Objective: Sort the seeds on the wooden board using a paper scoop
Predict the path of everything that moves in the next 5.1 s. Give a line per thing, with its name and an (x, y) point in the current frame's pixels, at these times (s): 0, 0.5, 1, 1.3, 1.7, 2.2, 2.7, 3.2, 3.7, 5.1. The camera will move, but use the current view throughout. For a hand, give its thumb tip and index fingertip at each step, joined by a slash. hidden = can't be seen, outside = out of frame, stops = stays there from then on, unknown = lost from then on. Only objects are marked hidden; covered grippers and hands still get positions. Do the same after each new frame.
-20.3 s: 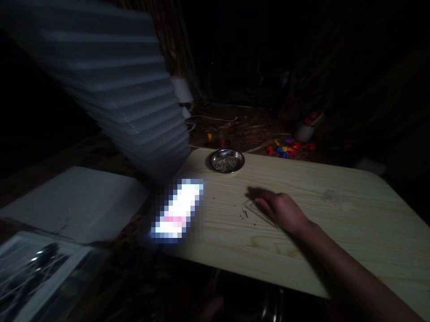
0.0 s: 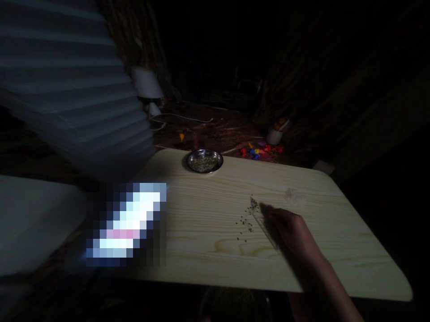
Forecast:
clear flat scoop: (269, 227) (266, 230) (269, 245) (271, 251) (268, 248) (265, 257) (268, 263) (269, 261) (262, 260) (262, 259)
right hand: (272, 218)/(266, 215) (270, 221)/(263, 218) (274, 235)/(267, 230) (278, 241)/(271, 236) (274, 239)/(267, 234) (272, 244)/(263, 237) (276, 256)/(266, 247) (275, 251)/(268, 245) (269, 250)/(260, 243) (270, 249)/(264, 248)

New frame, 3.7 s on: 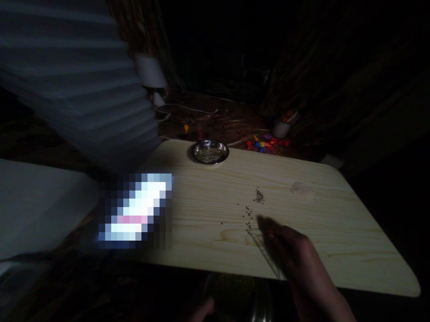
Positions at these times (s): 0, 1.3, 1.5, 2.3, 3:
right hand: (274, 241)/(265, 234) (276, 240)/(270, 238) (275, 242)/(269, 243) (276, 241)/(270, 241) (274, 238)/(268, 237)

